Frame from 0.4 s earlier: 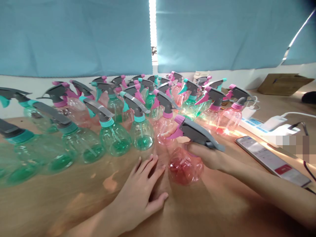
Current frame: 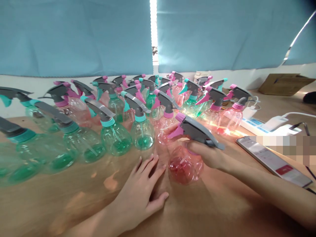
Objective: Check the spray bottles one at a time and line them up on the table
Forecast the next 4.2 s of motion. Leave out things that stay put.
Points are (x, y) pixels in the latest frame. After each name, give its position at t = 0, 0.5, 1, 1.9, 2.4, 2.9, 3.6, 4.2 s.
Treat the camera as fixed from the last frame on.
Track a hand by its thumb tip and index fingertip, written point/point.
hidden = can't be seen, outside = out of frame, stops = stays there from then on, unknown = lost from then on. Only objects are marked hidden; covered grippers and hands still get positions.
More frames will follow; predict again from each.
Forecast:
pink spray bottle with grey trigger head: (188, 156) (187, 156) (188, 156) (188, 158) (187, 157) (190, 143) (194, 131) (188, 121)
left hand: (163, 192)/(166, 168) (163, 193)/(167, 168) (164, 193)/(166, 168) (163, 193)/(166, 168) (163, 192)/(166, 168) (164, 190)/(166, 167) (174, 184)/(178, 167) (189, 180)/(198, 166)
right hand: (184, 145)/(168, 132) (183, 145)/(168, 131) (184, 146)/(175, 139) (176, 142)/(175, 144) (173, 152)/(167, 131) unknown

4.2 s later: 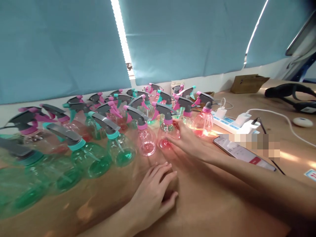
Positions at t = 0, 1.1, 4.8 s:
pink spray bottle with grey trigger head: (186, 118) (186, 122) (159, 177)
left hand: (171, 193)/(179, 176) (177, 179)/(186, 168) (146, 215)/(151, 191)
right hand: (165, 137)/(170, 123) (186, 123)/(191, 113) (146, 158)/(159, 164)

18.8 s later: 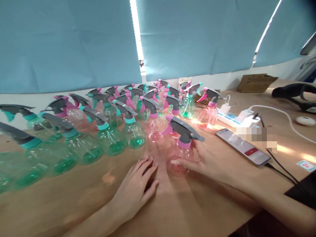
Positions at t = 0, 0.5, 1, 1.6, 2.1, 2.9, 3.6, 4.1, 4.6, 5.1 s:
pink spray bottle with grey trigger head: (181, 152) (204, 129) (194, 117) (193, 116) stops
pink spray bottle with grey trigger head: (209, 113) (209, 113) (209, 113) (209, 113) (209, 113) (207, 110) (214, 108) (216, 130) (171, 168) (159, 173)
left hand: (156, 180)/(159, 166) (173, 165)/(177, 158) (203, 162)/(205, 152) (204, 162)/(205, 152) (203, 163)/(205, 154) (191, 139)/(190, 139) (179, 123)/(178, 112) (186, 139)/(184, 129) (179, 189)/(169, 153) (165, 199)/(156, 162)
right hand: (177, 161)/(178, 146) (201, 130)/(205, 123) (190, 117)/(195, 106) (189, 116)/(192, 109) (188, 115)/(193, 109) (208, 105)/(213, 103) (215, 99)/(217, 99) (220, 117)/(221, 117) unknown

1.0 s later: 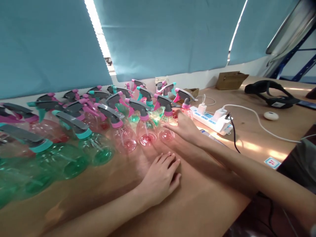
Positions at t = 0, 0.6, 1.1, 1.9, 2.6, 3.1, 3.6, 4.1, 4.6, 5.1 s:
pink spray bottle with grey trigger head: (186, 111) (186, 111) (186, 111) (183, 113) (189, 112) (187, 140) (137, 193) (111, 211) (109, 193) (110, 191)
left hand: (178, 174)/(181, 162) (178, 175)/(181, 162) (177, 175)/(180, 164) (162, 152)/(163, 150) (152, 132)/(150, 119) (156, 152)/(156, 140) (142, 223)/(131, 176) outside/(113, 192) (107, 223)/(114, 199) (107, 221)/(116, 202)
right hand: (163, 124)/(168, 112) (161, 123)/(166, 114) (161, 122)/(167, 114) (182, 109)/(187, 106) (187, 103)/(191, 102) (185, 129)/(189, 126) unknown

